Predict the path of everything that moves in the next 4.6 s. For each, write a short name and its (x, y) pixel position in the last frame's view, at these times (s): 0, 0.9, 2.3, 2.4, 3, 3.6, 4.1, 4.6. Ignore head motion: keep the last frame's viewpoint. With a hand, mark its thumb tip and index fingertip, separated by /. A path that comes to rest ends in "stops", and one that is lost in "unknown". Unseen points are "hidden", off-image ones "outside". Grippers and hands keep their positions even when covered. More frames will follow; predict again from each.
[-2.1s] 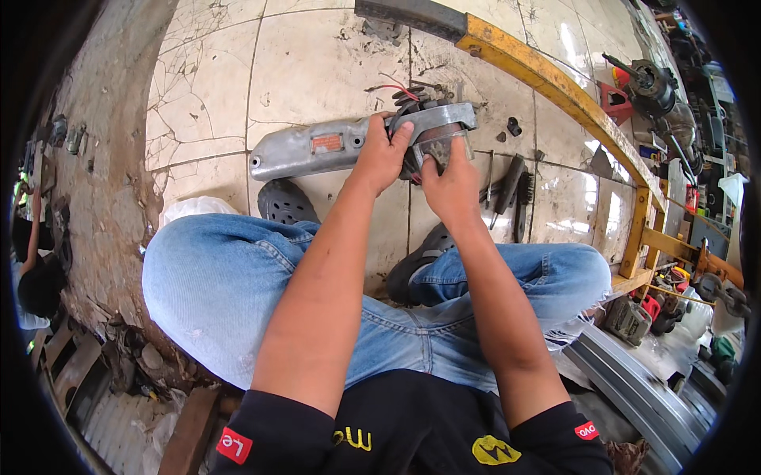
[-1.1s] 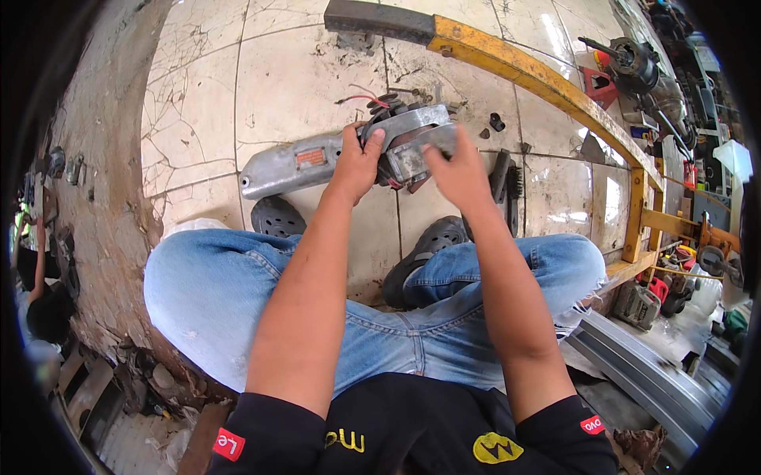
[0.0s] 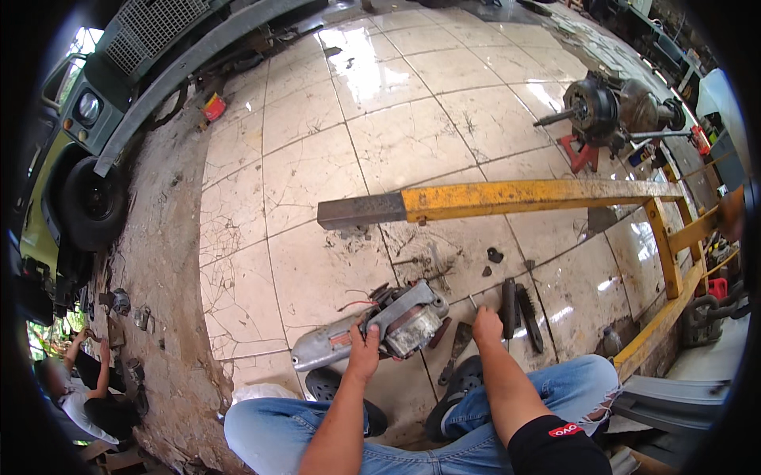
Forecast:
slim silver metal tool: (477, 309) (432, 321) (464, 278) (438, 287) (469, 279) (414, 319) (464, 290) (475, 288)
left hand: (373, 324)/(367, 318) (376, 309)/(374, 302) (373, 312)/(374, 303) (368, 315)/(370, 306) (371, 314)/(373, 303) (364, 316)/(366, 307) stops
right hand: (480, 316)/(481, 313) (416, 322)/(418, 315) (449, 276)/(453, 278) (417, 292)/(420, 298) (453, 274)/(457, 279) (407, 310)/(409, 317) (451, 282)/(451, 287) (462, 279)/(459, 286)

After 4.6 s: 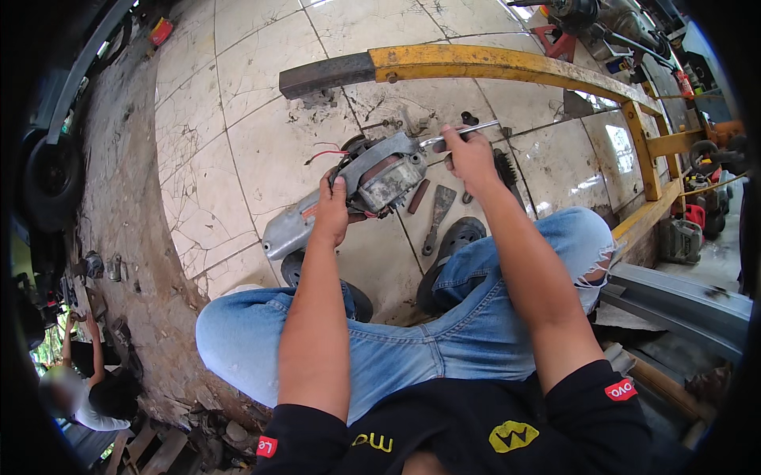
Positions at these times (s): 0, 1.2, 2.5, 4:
wide-blade scraper with dark handle: (438, 216) (438, 216) (438, 216) (454, 150)
right hand: (443, 128)/(440, 138) (430, 140)/(428, 146) (462, 121)/(463, 140) (443, 150)/(459, 134)

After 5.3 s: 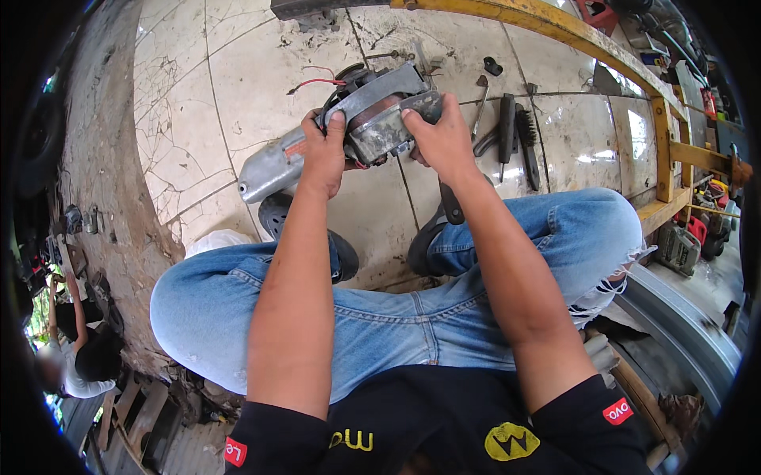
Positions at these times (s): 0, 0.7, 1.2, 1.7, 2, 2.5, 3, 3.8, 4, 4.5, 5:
wide-blade scraper with dark handle: (430, 121) (422, 107) (416, 108) (419, 104) (428, 103) (454, 141) stops
right hand: (406, 113)/(425, 110) (404, 110)/(427, 97) (399, 116)/(422, 100) (399, 107)/(422, 91) (416, 109)/(426, 91) (423, 140)/(408, 116) (420, 141)/(406, 110) (418, 139)/(409, 109) (414, 138)/(406, 108) (419, 142)/(409, 112) (422, 139)/(409, 110)

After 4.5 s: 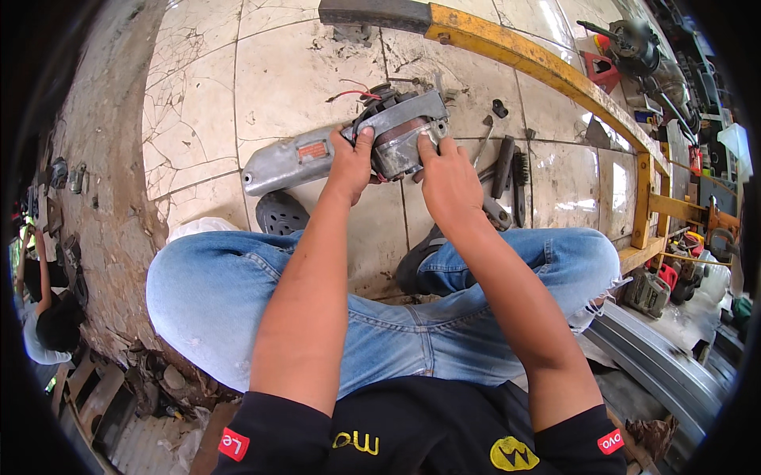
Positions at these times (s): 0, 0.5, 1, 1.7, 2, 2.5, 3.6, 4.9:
wide-blade scraper with dark handle: (461, 178) (463, 175) (464, 173) (466, 176) (456, 168) (439, 154) (440, 163) (445, 160)
left hand: (369, 124)/(350, 125) (372, 122)/(350, 124) (374, 121)/(350, 122) (370, 124)/(346, 124) (377, 122)/(354, 123) (360, 134)/(350, 123) (377, 131)/(351, 130) (390, 131)/(345, 129)
right hand: (433, 168)/(428, 139) (437, 166)/(429, 137) (440, 163)/(430, 136) (439, 165)/(428, 135) (443, 154)/(442, 127) (431, 163)/(449, 133) (406, 177)/(419, 146) (434, 148)/(438, 147)

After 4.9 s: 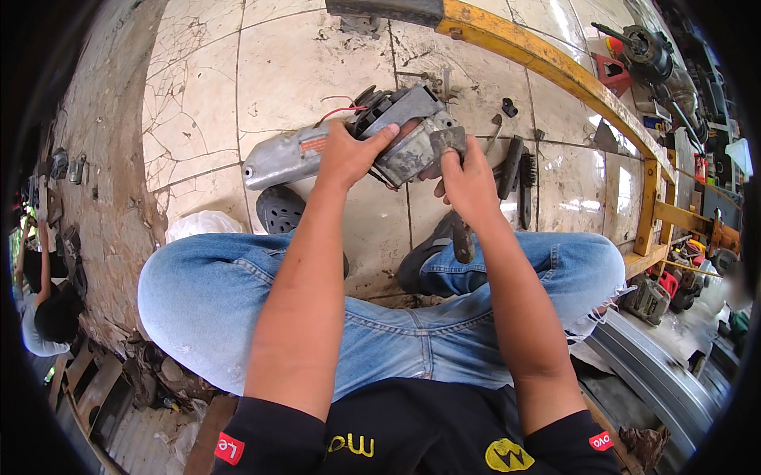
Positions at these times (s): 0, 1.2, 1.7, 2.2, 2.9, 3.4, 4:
wide-blade scraper with dark handle: (452, 160) (441, 136) (444, 136) (438, 134) stops
left hand: (395, 128)/(349, 124) (396, 122)/(368, 136) stops
right hand: (441, 148)/(445, 147) (422, 130)/(446, 122) (425, 129)/(445, 121) (421, 132)/(441, 124) stops

